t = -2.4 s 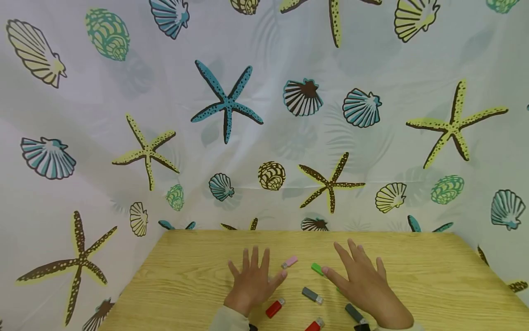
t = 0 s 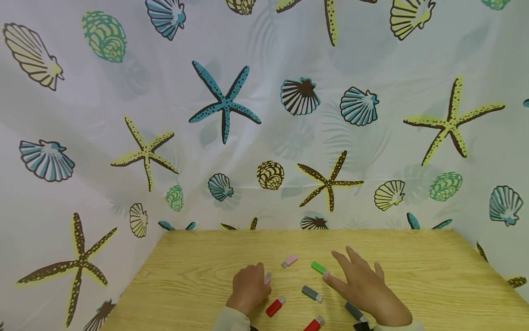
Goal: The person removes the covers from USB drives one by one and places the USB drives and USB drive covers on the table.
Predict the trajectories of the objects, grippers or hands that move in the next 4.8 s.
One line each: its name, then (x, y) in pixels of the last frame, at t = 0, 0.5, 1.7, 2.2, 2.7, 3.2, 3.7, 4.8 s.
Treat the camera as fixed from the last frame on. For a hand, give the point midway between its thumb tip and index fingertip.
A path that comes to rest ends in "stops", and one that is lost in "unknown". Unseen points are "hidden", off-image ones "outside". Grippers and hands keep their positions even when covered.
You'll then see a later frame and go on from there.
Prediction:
pink USB drive: (267, 279) (273, 276) (293, 292) (298, 295) (299, 295) (304, 287) (306, 288) (308, 302)
left hand: (265, 277) (273, 275) (294, 288) (300, 289) (306, 287) (308, 279) (310, 280) (308, 292)
right hand: (325, 258) (322, 261) (313, 288) (312, 286) (315, 288) (314, 282) (316, 281) (314, 288)

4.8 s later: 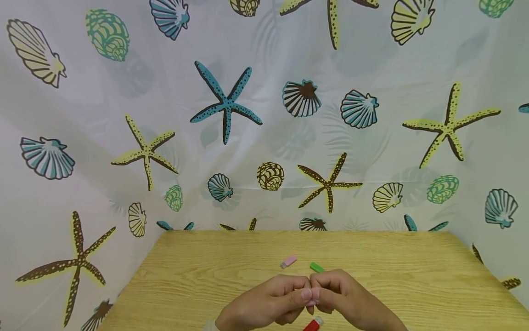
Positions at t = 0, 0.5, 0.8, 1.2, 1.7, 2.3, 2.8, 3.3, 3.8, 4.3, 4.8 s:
pink USB drive: (309, 302) (310, 305) (311, 306) (310, 306) (305, 301) (299, 289) (297, 287) (289, 283) (273, 271) (255, 267) (237, 269)
clear USB drive cover: hidden hidden hidden hidden (313, 297) (307, 286) (306, 282) (321, 266) (360, 264) (395, 261) (415, 270)
left hand: (310, 291) (311, 294) (312, 294) (311, 294) (304, 293) (303, 285) (302, 281) (294, 275) (277, 261) (261, 256) (243, 259)
right hand: (316, 288) (315, 291) (316, 292) (317, 292) (317, 288) (308, 280) (308, 274) (319, 260) (355, 257) (390, 254) (407, 259)

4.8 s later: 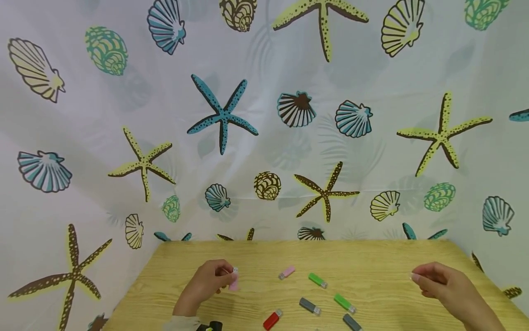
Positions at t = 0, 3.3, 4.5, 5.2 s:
pink USB drive: (234, 279) (219, 305) hidden (219, 305)
clear USB drive cover: (413, 279) hidden hidden (434, 314)
left hand: (240, 269) (221, 293) (259, 269) (289, 266)

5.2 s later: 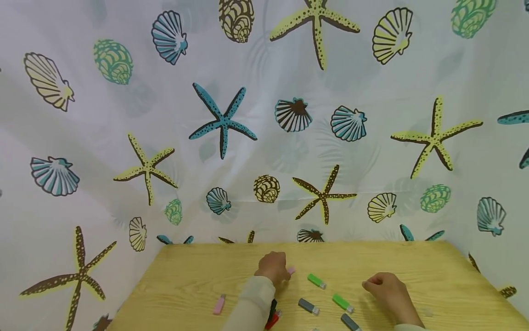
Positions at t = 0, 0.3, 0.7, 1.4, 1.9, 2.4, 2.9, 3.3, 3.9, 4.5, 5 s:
pink USB drive: (290, 270) (292, 272) (292, 270) (291, 268) (295, 269) (294, 276) (300, 279) (302, 283) (299, 291) (305, 294) (304, 295)
clear USB drive cover: hidden hidden hidden hidden hidden (300, 287) (309, 286) (313, 287) hidden hidden hidden
left hand: (288, 267) (290, 268) (291, 266) (293, 266) (299, 265) (298, 271) (303, 273) (306, 278) (311, 287) (309, 293) (308, 292)
right hand: (361, 279) (358, 279) (355, 278) (344, 276) (328, 275) (311, 283) (311, 282) (313, 283) (313, 289) (312, 292) (311, 294)

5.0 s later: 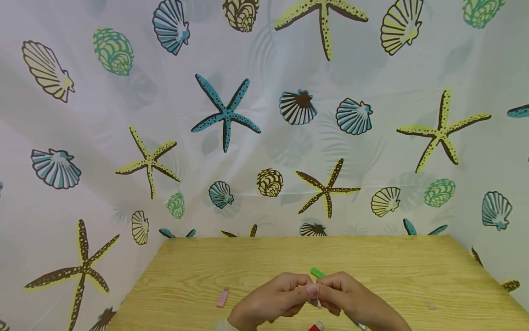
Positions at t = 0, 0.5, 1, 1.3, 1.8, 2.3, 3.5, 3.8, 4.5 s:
pink USB drive: (310, 290) (310, 293) (311, 295) (310, 295) (310, 295) (310, 295) (312, 302) (312, 303) (305, 294)
right hand: (316, 288) (316, 290) (317, 291) (318, 291) (319, 291) (319, 291) (322, 293) (323, 293) (334, 284)

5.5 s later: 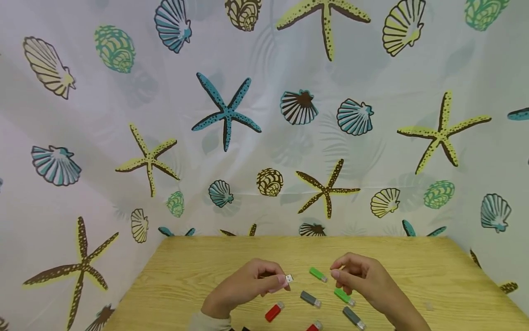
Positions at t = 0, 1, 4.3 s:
pink USB drive: (283, 280) (251, 276) (229, 297)
clear USB drive cover: (334, 272) (376, 267) hidden
left hand: (284, 278) (258, 265) (233, 286)
right hand: (331, 265) (370, 261) unknown

